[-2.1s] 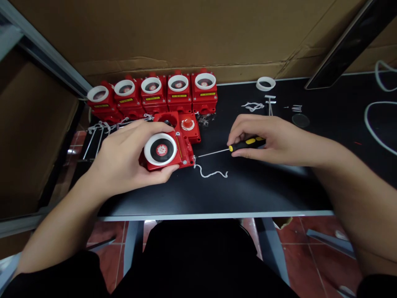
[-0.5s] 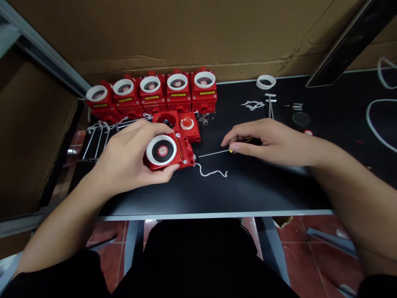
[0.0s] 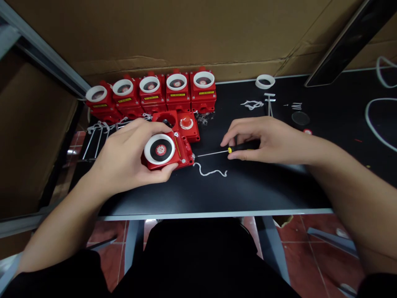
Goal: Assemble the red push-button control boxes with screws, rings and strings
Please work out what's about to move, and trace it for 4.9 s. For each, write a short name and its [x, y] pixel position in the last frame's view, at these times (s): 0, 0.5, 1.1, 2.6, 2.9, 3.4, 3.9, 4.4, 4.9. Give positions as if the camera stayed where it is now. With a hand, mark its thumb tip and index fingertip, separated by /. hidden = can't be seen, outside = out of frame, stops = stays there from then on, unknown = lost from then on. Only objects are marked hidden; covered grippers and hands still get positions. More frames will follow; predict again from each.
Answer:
red control box with white ring and black disc: [167, 151] [168, 152] [169, 152] [168, 156] [169, 161] [160, 157] [152, 152] stops
black and yellow screwdriver: [234, 149] [237, 147] [236, 147] [239, 152] [235, 158] [231, 164] [234, 161] [218, 168] [217, 167]
white string with metal clip: [209, 173] [209, 173] [209, 173] [209, 173] [209, 173] [209, 174] [210, 173] [198, 173] [197, 174]
small metal screw: [195, 156] [196, 156] [197, 156] [201, 155] [201, 155] [194, 170] [194, 170] hidden hidden
left hand: [172, 159]/[174, 136] [172, 159]/[175, 137] [173, 159]/[177, 137] [172, 161]/[174, 141] [186, 167]/[189, 153] [192, 169]/[196, 170] [194, 169]/[193, 170] [195, 171]/[195, 172] [193, 173]/[196, 174]
right hand: [225, 159]/[223, 152] [225, 155]/[222, 154] [226, 153]/[224, 158] [226, 155]/[230, 162] [220, 163]/[226, 170] [215, 170]/[222, 177] [220, 170]/[225, 172] [194, 181]/[201, 179] [198, 183]/[203, 178]

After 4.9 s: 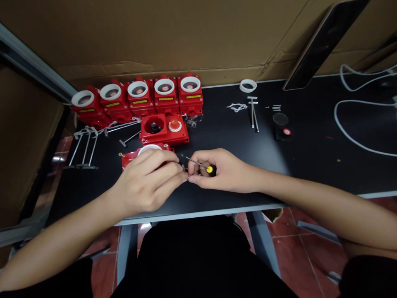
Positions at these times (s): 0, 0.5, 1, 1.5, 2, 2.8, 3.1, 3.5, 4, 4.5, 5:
black and yellow screwdriver: [205, 167] [206, 172] [205, 172] [209, 164] [213, 160] [286, 90] [286, 91] [281, 92] [302, 77] [227, 141] [230, 137]
white string with metal clip: [188, 175] [190, 179] [190, 177] [189, 176] [195, 177] [199, 175] [199, 176] [199, 176] [199, 176] [195, 176] [201, 167]
small metal screw: hidden hidden hidden [188, 176] [195, 168] [268, 101] [267, 102] [264, 104] stops
left hand: [183, 174]/[186, 175] [187, 177]/[185, 177] [186, 174]/[185, 176] [184, 172]/[182, 172] [184, 172]/[182, 172] [178, 171]/[179, 174] [178, 171]/[179, 174] [177, 170]/[177, 174] [178, 170]/[177, 173] [177, 165]/[176, 172] [174, 166]/[178, 169]
right hand: [188, 184]/[193, 179] [190, 187]/[195, 183] [192, 185]/[197, 179] [188, 182]/[191, 178] [196, 174]/[200, 170] [270, 103]/[267, 102] [268, 103]/[268, 102] [263, 104]/[265, 102] [283, 83]/[281, 87] [203, 152]/[200, 143] [202, 159]/[208, 156]

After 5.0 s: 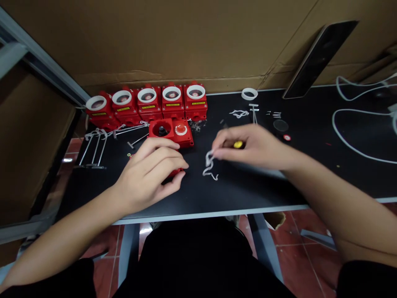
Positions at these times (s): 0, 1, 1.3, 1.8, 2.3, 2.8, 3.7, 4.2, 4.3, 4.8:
red control box with white ring and black disc: [172, 171] [172, 171] [157, 166] [173, 166] [176, 166] [180, 166] stops
black and yellow screwdriver: [234, 141] [263, 104] [259, 106] [227, 131] [229, 135] [239, 127] [232, 140] [231, 139] [237, 136] [234, 137]
white string with metal clip: [208, 167] [243, 113] [241, 112] [241, 112] hidden hidden hidden hidden hidden hidden
left hand: [181, 167]/[185, 170] [156, 154]/[151, 151] [156, 184]/[154, 156] [169, 181]/[172, 154] [170, 182]/[176, 153] [173, 180]/[177, 152] stops
right hand: [208, 160]/[212, 158] [250, 111]/[245, 113] [243, 114]/[243, 110] [223, 138]/[219, 142] [221, 136]/[218, 140] [231, 126]/[238, 104] [237, 144]/[233, 116] [233, 140]/[228, 119] [244, 138]/[237, 114] [241, 140]/[236, 115]

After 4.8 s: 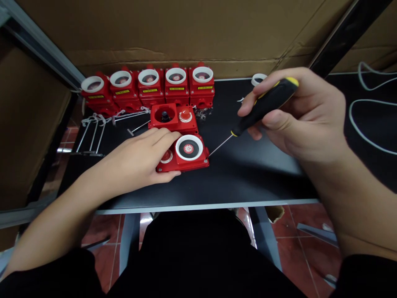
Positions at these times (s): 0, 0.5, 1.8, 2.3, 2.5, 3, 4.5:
black and yellow screwdriver: [249, 120] [251, 124] [231, 120] [229, 120] [229, 122] [233, 126] hidden
right hand: [257, 123]/[254, 92] [247, 131]/[245, 107] [203, 159]/[208, 135] [206, 156]/[215, 141] [206, 156]/[215, 141] [214, 164]/[217, 149] unknown

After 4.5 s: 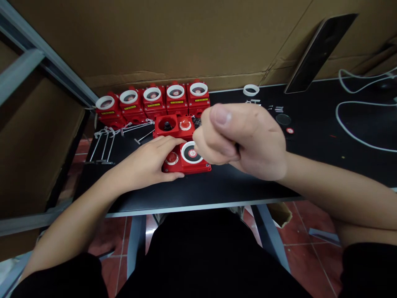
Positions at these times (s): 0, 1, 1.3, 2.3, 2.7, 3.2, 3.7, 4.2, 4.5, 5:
black and yellow screwdriver: hidden [226, 136] [223, 140] [226, 136] [221, 136] [223, 137] [226, 137] [216, 135] [235, 132] [219, 125]
right hand: [183, 129]/[238, 155] [199, 74]/[261, 116] unknown

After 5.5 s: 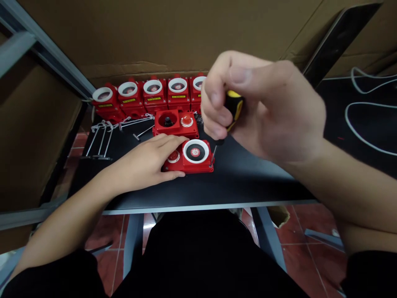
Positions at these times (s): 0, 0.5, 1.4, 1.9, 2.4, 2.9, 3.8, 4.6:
black and yellow screwdriver: [228, 118] [249, 130] [230, 144] [224, 134] [226, 143] [234, 134] [221, 139] [230, 134]
right hand: [211, 81]/[239, 110] [189, 99]/[281, 151] [195, 99]/[269, 147] [190, 97]/[234, 123] [184, 113]/[207, 123] [155, 178]/[231, 120] [182, 106]/[226, 114] [205, 106]/[232, 124]

